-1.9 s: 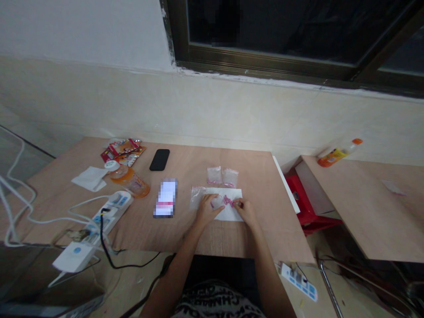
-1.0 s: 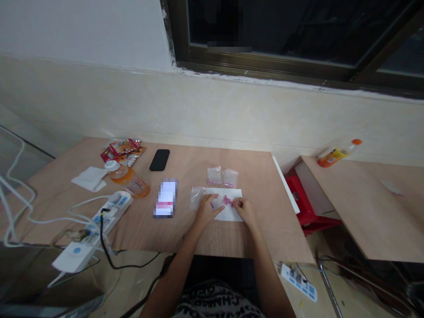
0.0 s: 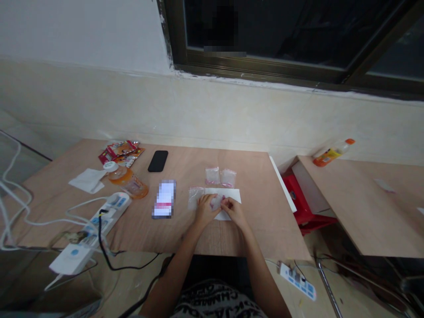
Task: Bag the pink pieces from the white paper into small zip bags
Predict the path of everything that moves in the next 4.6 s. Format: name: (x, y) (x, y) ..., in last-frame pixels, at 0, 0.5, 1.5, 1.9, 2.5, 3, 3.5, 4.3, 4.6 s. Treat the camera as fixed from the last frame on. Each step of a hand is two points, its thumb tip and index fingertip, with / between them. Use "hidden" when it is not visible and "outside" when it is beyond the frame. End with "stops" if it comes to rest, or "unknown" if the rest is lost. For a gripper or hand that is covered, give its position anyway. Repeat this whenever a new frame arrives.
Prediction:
small clear zip bag with pink pieces: (216, 202) (218, 210) (220, 216) (220, 213) (210, 193) (214, 175) stops
left hand: (219, 207)/(218, 197) (213, 202)/(212, 204) (222, 206)/(221, 210) (217, 204)/(218, 210) (207, 189)/(210, 190) (215, 166)/(214, 169) (202, 171)/(198, 164) (202, 194)/(193, 183) (208, 200)/(203, 186)
right hand: (221, 205)/(221, 206) (226, 203)/(225, 201) (222, 205)/(224, 202) (225, 203)/(229, 200) (238, 200)/(240, 196) (239, 200)/(239, 200) stops

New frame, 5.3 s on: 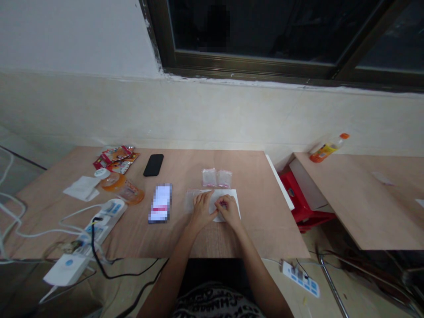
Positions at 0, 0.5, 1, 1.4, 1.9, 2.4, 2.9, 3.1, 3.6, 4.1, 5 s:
right hand: (216, 203)/(216, 205) (229, 203)/(229, 204) (230, 207)/(229, 207) (230, 206)/(229, 206) (221, 201)/(220, 202) (225, 210)/(225, 208) (224, 210)/(223, 210) (225, 208)/(224, 208) (221, 201)/(220, 203) (230, 201)/(229, 202) (228, 207)/(227, 208)

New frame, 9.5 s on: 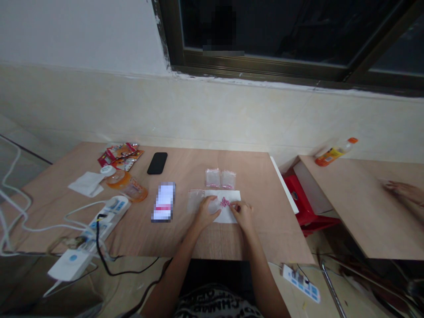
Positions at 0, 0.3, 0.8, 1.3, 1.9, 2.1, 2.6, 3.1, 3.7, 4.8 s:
right hand: (231, 206)/(230, 206) (229, 203)/(229, 205) (223, 202)/(222, 206) (229, 203)/(230, 205) (229, 205)/(229, 206) (229, 204)/(229, 205) (222, 202)/(223, 205) (229, 202)/(229, 202) (230, 203)/(229, 203) (222, 203)/(220, 207)

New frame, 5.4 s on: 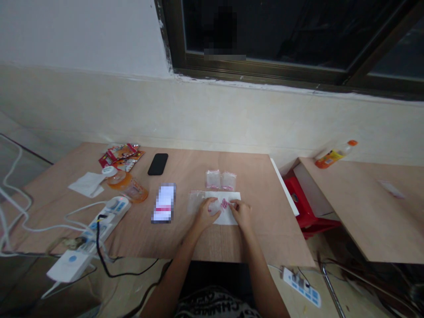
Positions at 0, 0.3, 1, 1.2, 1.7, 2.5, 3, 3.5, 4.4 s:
small clear zip bag: (214, 207) (214, 207) (214, 207) (214, 207) (215, 207) (218, 212) (219, 219) stops

